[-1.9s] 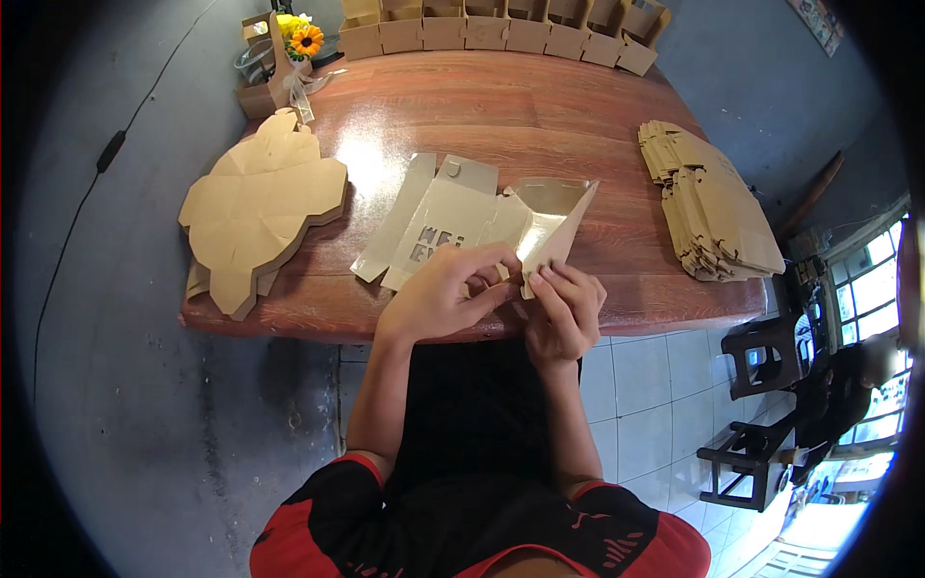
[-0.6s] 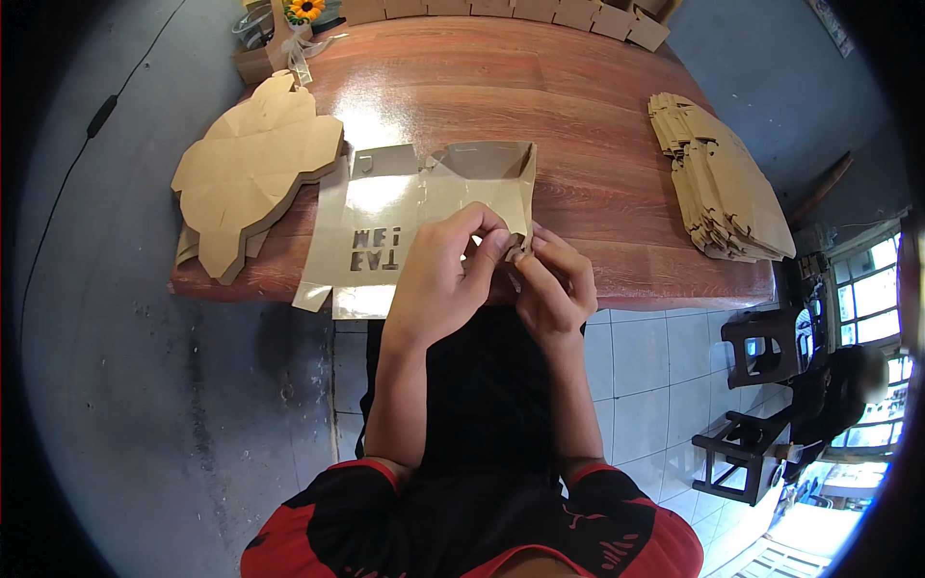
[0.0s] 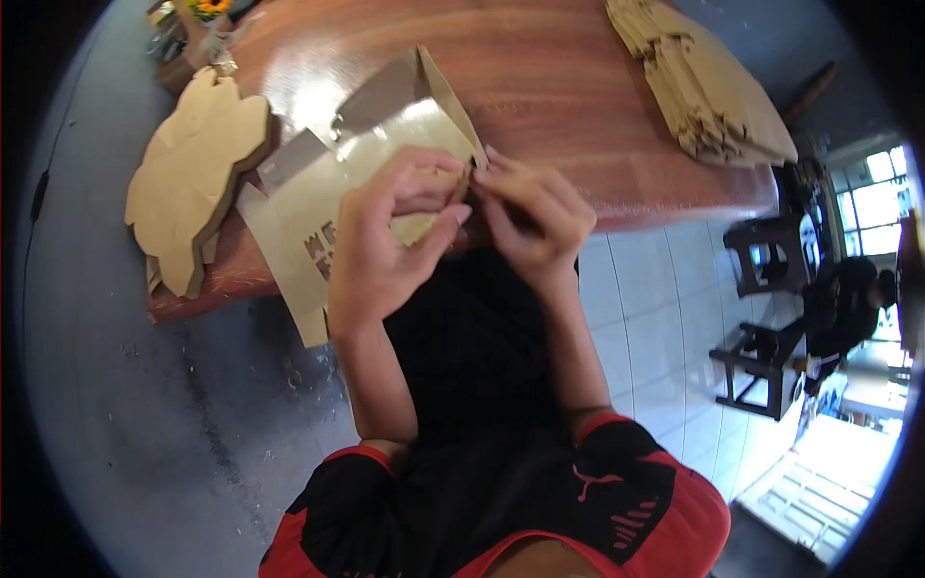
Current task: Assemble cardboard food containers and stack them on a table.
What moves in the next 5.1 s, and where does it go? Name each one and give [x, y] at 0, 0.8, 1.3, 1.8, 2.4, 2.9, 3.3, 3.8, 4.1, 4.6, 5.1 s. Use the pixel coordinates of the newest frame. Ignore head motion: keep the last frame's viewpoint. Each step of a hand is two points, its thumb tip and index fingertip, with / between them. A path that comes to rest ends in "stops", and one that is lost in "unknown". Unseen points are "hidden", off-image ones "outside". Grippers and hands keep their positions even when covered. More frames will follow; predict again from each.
brown cardboard "EAT ME!" food box: [361, 181] [373, 19] [402, 11] [378, 47] [375, 56] [374, 50] [372, 51] [369, 50] [360, 53] [420, 16] outside
left hand: [462, 208]/[453, 165] outside [412, 38]/[418, 15] [416, 38]/[430, 47] [430, 47]/[432, 53] [433, 49]/[435, 47] [432, 48]/[435, 41] [452, 77]/[437, 58] [433, 96]/[431, 80] [431, 94]/[449, 83] [427, 39]/[435, 37]
right hand: [485, 189]/[486, 170] [445, 26]/[446, 7] [464, 40]/[465, 28] [444, 54]/[448, 48] [451, 50]/[461, 48] [450, 54]/[457, 39] [454, 57]/[452, 38] [443, 69]/[470, 14] [480, 30]/[475, 7] outside [450, 64]/[451, 47]

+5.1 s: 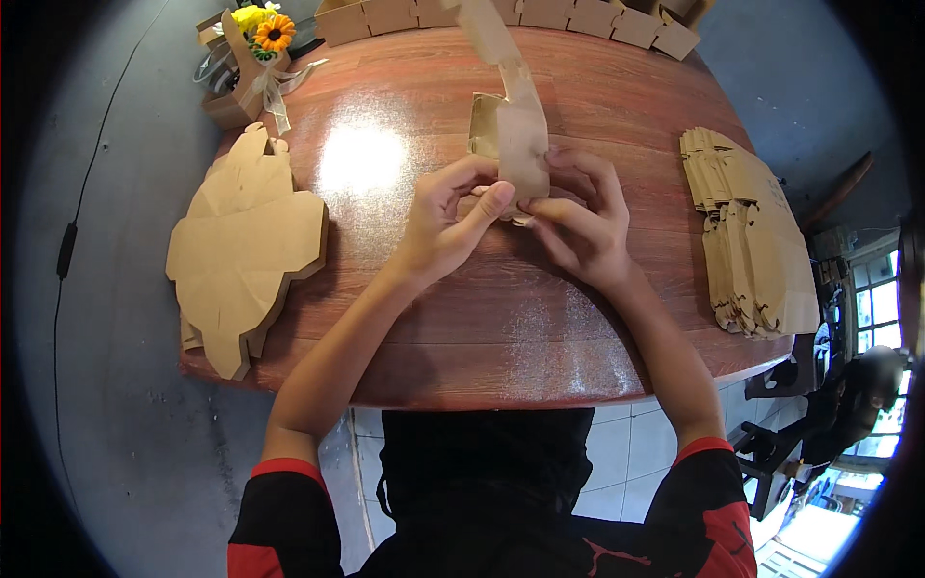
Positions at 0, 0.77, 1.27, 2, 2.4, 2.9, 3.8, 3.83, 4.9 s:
brown cardboard "EAT ME!" food box: [513, 123] [479, 117] [488, 113] [495, 108] [505, 109] [453, 134] [457, 122] [457, 124] [471, 133]
left hand: [507, 186]/[514, 179] [510, 201]/[508, 198] [496, 193]/[497, 187] [511, 208]/[510, 185] [515, 213]/[509, 196] [510, 213]/[512, 190] [497, 186]/[506, 182] [498, 185]/[507, 183] [518, 196]/[522, 160]
right hand: [525, 215]/[530, 202] [519, 203]/[535, 197] [511, 207]/[515, 194] [518, 203]/[533, 179] [544, 179]/[570, 146] [547, 197]/[545, 177] [533, 222]/[512, 202] [534, 222]/[513, 202] [545, 221]/[527, 208]

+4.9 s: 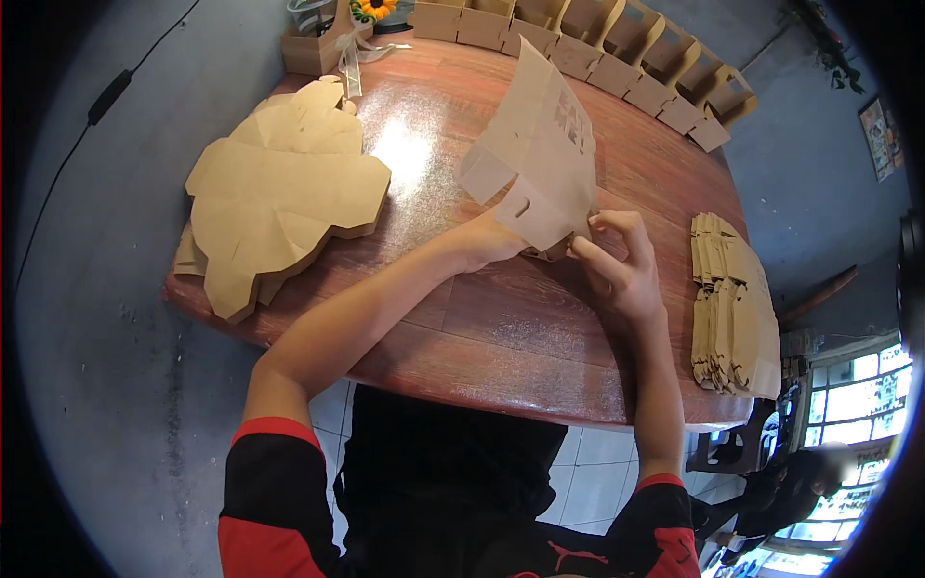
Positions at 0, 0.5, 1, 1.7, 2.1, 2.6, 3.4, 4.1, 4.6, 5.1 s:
brown cardboard "EAT ME!" food box: [542, 162] [567, 156] [528, 156] [518, 168] [572, 252] [584, 238] [592, 148] [573, 154] [550, 153] [605, 222]
left hand: [564, 228]/[570, 199] [568, 238]/[571, 208] [560, 224]/[562, 196] [559, 242]/[557, 223] [548, 276]/[549, 267] [536, 273]/[553, 255] [534, 187]/[501, 131] [556, 252]/[571, 225] [524, 192]/[530, 191] [531, 212]/[521, 213]
right hand: [580, 255]/[575, 239] [584, 243]/[581, 229] [585, 240]/[584, 229] [581, 234]/[591, 203] [594, 234]/[574, 210] [631, 227]/[634, 170] [638, 194]/[664, 185] [607, 222]/[640, 188] [574, 242]/[574, 218] [515, 285]/[516, 271]

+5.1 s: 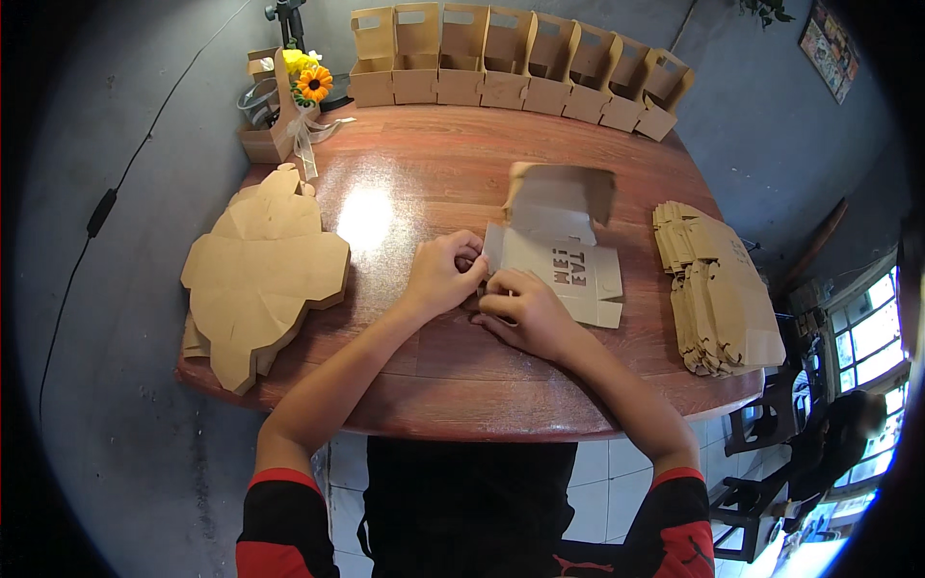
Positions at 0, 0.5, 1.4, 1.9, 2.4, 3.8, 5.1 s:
brown cardboard "EAT ME!" food box: [556, 243] [556, 216] [574, 223] [581, 224] [577, 219] [486, 181] [431, 220]
left hand: [486, 251]/[478, 254] [490, 245]/[489, 234] [504, 261]/[506, 239] [507, 269]/[515, 237] [513, 275]/[511, 234] [418, 221]/[412, 205] [495, 263]/[490, 255]
right hand: [483, 322]/[480, 308] [523, 261]/[527, 258] [514, 265]/[518, 270] [515, 260]/[516, 263] [518, 260]/[514, 247] [557, 216]/[555, 237] [507, 256]/[511, 232]

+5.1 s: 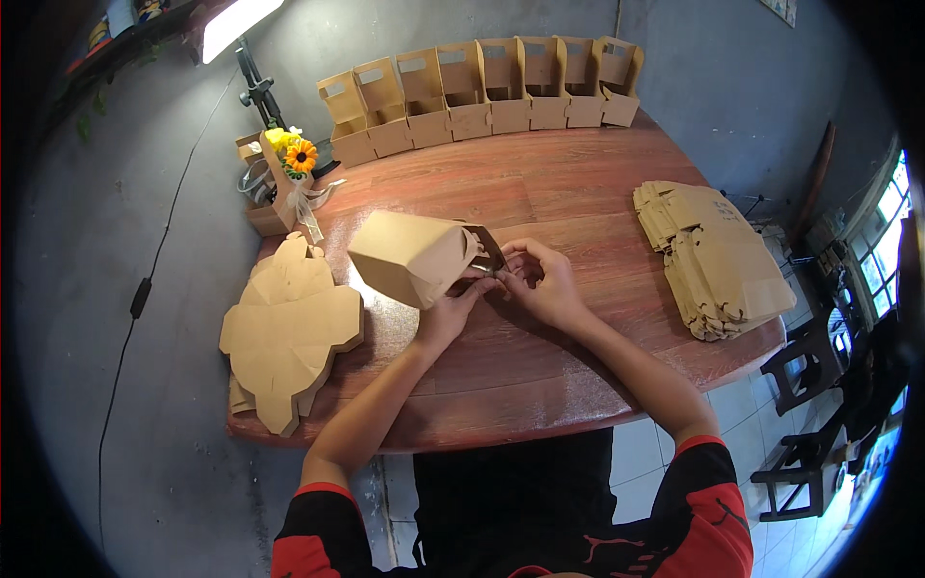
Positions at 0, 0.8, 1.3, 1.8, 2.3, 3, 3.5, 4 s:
brown cardboard "EAT ME!" food box: [426, 257] [431, 256] [425, 264] [426, 262] [430, 261] [432, 258] [433, 259] [438, 240]
right hand: [499, 274]/[499, 252] [500, 274]/[502, 251] [501, 271]/[506, 253] [501, 275]/[507, 260] [498, 279]/[513, 272] [504, 282]/[506, 277] [501, 284]/[502, 278] [501, 292]/[493, 279]

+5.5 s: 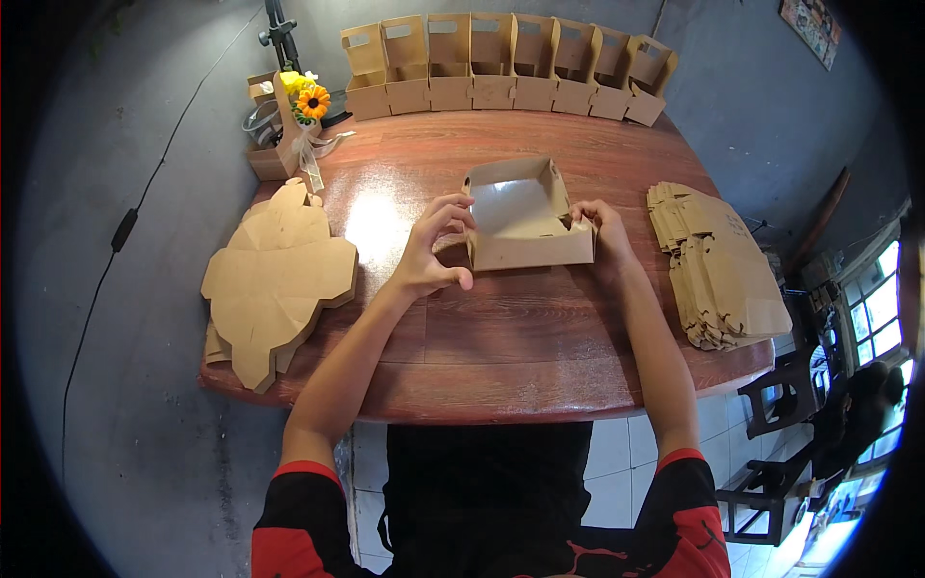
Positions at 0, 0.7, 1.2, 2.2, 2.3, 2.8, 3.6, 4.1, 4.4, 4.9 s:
brown cardboard "EAT ME!" food box: [523, 220] [497, 212] [499, 217] [499, 219] [498, 219] [500, 223] [496, 238] [484, 234] [480, 245] [472, 260]
left hand: [478, 288]/[473, 220] [464, 245]/[449, 224] [472, 245]/[445, 230] [473, 238]/[440, 183] [474, 237]/[448, 187] [473, 241]/[455, 197] [458, 224]/[447, 194] [447, 219]/[444, 206] [440, 224]/[437, 210] [429, 233]/[423, 217]
right hand: [580, 198]/[574, 218] [532, 273]/[532, 240] [538, 258]/[538, 219] [528, 248]/[536, 198] [529, 247]/[539, 198] [533, 247]/[548, 203] [531, 251]/[536, 194] [559, 160]/[557, 159] [641, 134]/[649, 115] [626, 96]/[635, 87]

